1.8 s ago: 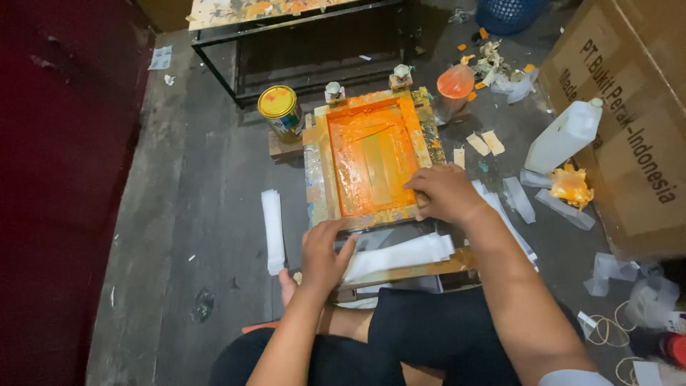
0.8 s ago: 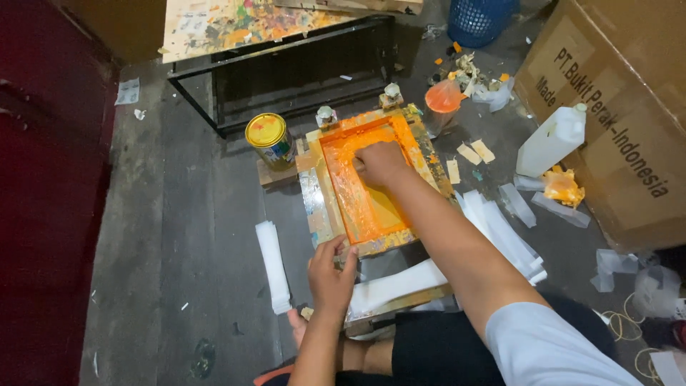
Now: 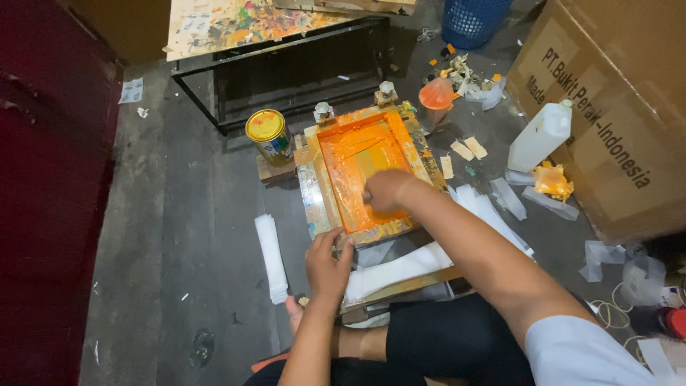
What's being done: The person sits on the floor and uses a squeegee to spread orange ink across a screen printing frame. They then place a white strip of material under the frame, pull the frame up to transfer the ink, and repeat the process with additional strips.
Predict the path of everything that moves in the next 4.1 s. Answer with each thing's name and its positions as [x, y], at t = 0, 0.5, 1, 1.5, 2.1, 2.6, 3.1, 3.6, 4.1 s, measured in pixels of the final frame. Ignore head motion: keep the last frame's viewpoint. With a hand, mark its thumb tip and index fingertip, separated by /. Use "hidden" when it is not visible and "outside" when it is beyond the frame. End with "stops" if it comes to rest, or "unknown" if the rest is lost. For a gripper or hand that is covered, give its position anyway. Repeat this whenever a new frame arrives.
wooden squeegee: [371, 195] [358, 164] [381, 216] [357, 161] [381, 218] [357, 158] [377, 208] [356, 159] [376, 214]
right hand: [377, 205]/[373, 204] [358, 174]/[355, 163] [392, 228]/[385, 226] [355, 165]/[353, 160] [390, 227]/[386, 227] [358, 169]/[356, 158] [386, 222]/[379, 216] [364, 173]/[353, 160] [389, 223]/[378, 220]

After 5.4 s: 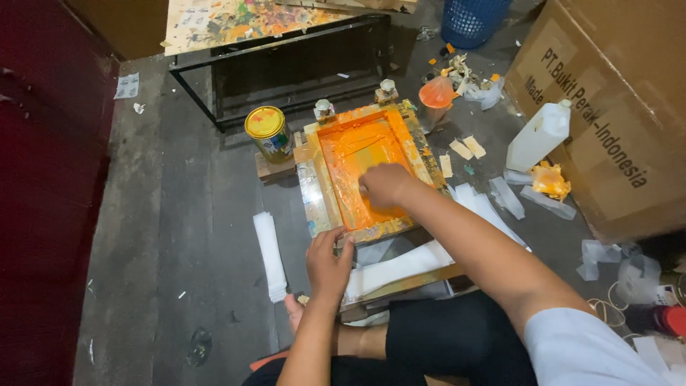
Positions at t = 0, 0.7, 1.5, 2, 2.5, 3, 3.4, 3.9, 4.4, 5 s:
wooden squeegee: [367, 189] [375, 214] [366, 189] [432, 194] [435, 202] [426, 199] [440, 172] [445, 135] [448, 137] [448, 170]
orange-inked screen printing frame: [368, 174] [369, 172] [369, 173] [372, 171] [376, 169] [375, 170] [377, 158] [377, 141] [380, 141] [382, 160]
translucent white strip: hidden hidden hidden hidden hidden hidden [395, 225] [384, 200] [379, 206] [405, 241]
left hand: [351, 238]/[346, 229] [350, 237]/[345, 229] [350, 238]/[346, 229] [353, 242]/[347, 230] [355, 242]/[350, 233] [353, 245]/[351, 235] [374, 260]/[371, 261] [390, 240]/[390, 225] [380, 248]/[382, 239] [382, 272]/[389, 269]
right hand: [376, 199]/[370, 199] [382, 224]/[377, 222] [372, 200]/[367, 195] [438, 202]/[412, 185] [426, 226]/[417, 197] [424, 227]/[410, 197] [428, 208]/[425, 182] [424, 169]/[430, 141] [427, 173]/[431, 147] [431, 204]/[425, 180]

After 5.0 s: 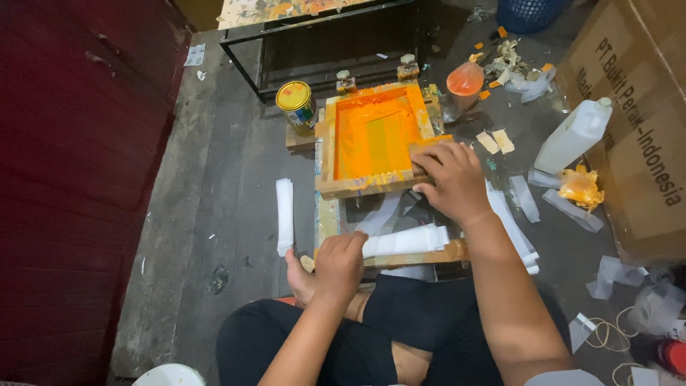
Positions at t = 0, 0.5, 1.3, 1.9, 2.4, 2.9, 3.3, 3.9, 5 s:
wooden squeegee: [430, 153] [425, 180] [431, 183] stops
translucent white strip: [382, 214] [387, 239] [368, 184] [384, 201] [386, 205] [398, 214] [397, 203] [378, 185] [398, 208]
left hand: [359, 240]/[365, 238] [332, 251]/[339, 244] [344, 228]/[341, 226] [361, 251]/[353, 253] [362, 253]/[353, 253] [375, 262]/[374, 250] [369, 256]/[362, 244] [362, 244]/[351, 230] [376, 260]/[367, 245]
right hand: [418, 186]/[414, 161] [417, 205]/[409, 177] [349, 211]/[353, 215] [392, 172]/[386, 178] [408, 161]/[400, 164] [413, 156]/[410, 153] [415, 158]/[398, 152] [362, 233]/[352, 217] [413, 166]/[411, 164]

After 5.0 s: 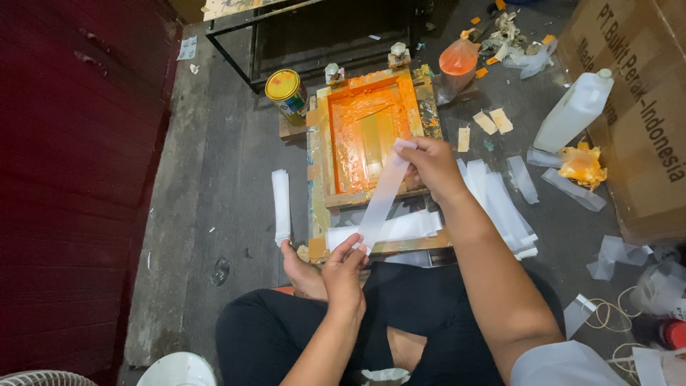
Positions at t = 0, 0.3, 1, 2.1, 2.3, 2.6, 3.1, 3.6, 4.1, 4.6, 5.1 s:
translucent white strip: [385, 195] [379, 197] [270, 186] [266, 198] [261, 199] hidden hidden hidden hidden hidden hidden
left hand: [365, 247]/[357, 233] [360, 247]/[353, 233] [263, 227]/[262, 218] [272, 231]/[271, 229] [264, 226]/[256, 225] [280, 228]/[258, 222] [282, 234]/[269, 222] [281, 229]/[271, 220] [280, 222]/[268, 215] [289, 215]/[275, 197] [330, 253]/[327, 239]
right hand: [399, 151]/[397, 149] [399, 146]/[394, 144] [279, 153]/[272, 145] [263, 168]/[262, 168] [261, 170]/[262, 168] [244, 180]/[262, 165] [260, 183]/[268, 170] [260, 186]/[267, 173] [242, 181]/[252, 159] [329, 181]/[320, 161] [400, 224]/[396, 219]

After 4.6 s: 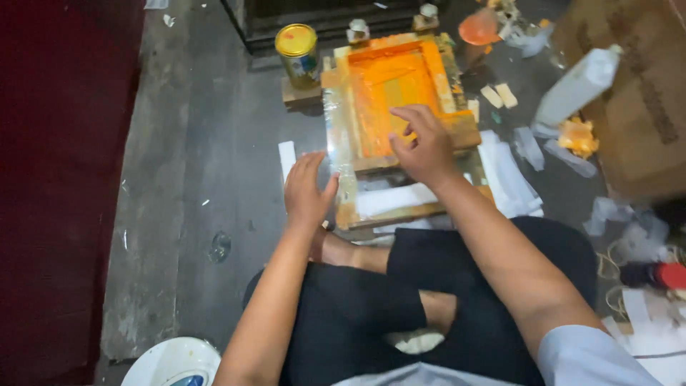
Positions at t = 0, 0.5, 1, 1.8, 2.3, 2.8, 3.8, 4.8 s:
translucent white strip: hidden hidden hidden [414, 197] [415, 157] [423, 136] [426, 136] [447, 166]
left hand: [337, 175]/[323, 154] [380, 215]/[378, 199] [382, 214]/[380, 194] [372, 209]/[378, 199] [375, 168]/[374, 165] [371, 133]/[364, 129] [422, 172]/[412, 153] [431, 219]/[430, 202]
right hand: [394, 135]/[392, 111] [459, 181]/[455, 176] [448, 203]/[439, 186] [452, 195]/[447, 191] [467, 153]/[462, 144] [471, 138]/[473, 127] [436, 151]/[430, 154] [466, 125]/[463, 127]

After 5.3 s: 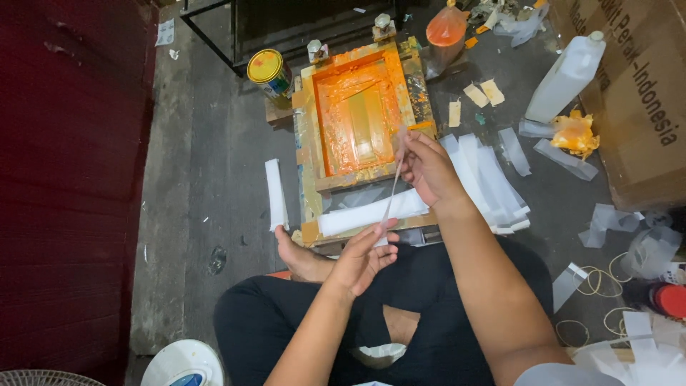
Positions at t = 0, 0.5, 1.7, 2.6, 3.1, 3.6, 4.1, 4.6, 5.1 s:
wooden squeegee: [422, 132] [422, 132] [422, 132] [408, 143] [410, 136] [391, 63] [388, 46] stops
orange-inked screen printing frame: [359, 113] [359, 113] [359, 113] [359, 113] [356, 113] [335, 77] [335, 67] stops
translucent white strip: [394, 182] [395, 184] [370, 166] [346, 214] [337, 223] [340, 191] [362, 142] [351, 131] [358, 132]
left hand: [379, 228]/[393, 221] [382, 229]/[382, 226] [364, 217]/[362, 214] [337, 252]/[333, 240] [325, 265]/[321, 252] [336, 230]/[330, 219] [361, 173]/[354, 164] [367, 176]/[355, 154] [364, 184]/[368, 158]
right hand: [404, 137]/[402, 140] [427, 122]/[393, 128] [366, 187]/[363, 170] [390, 179]/[382, 141] [388, 172]/[382, 153] [359, 96]/[362, 82] [357, 70]/[359, 59] [358, 62]/[356, 54] [356, 64]/[356, 54]

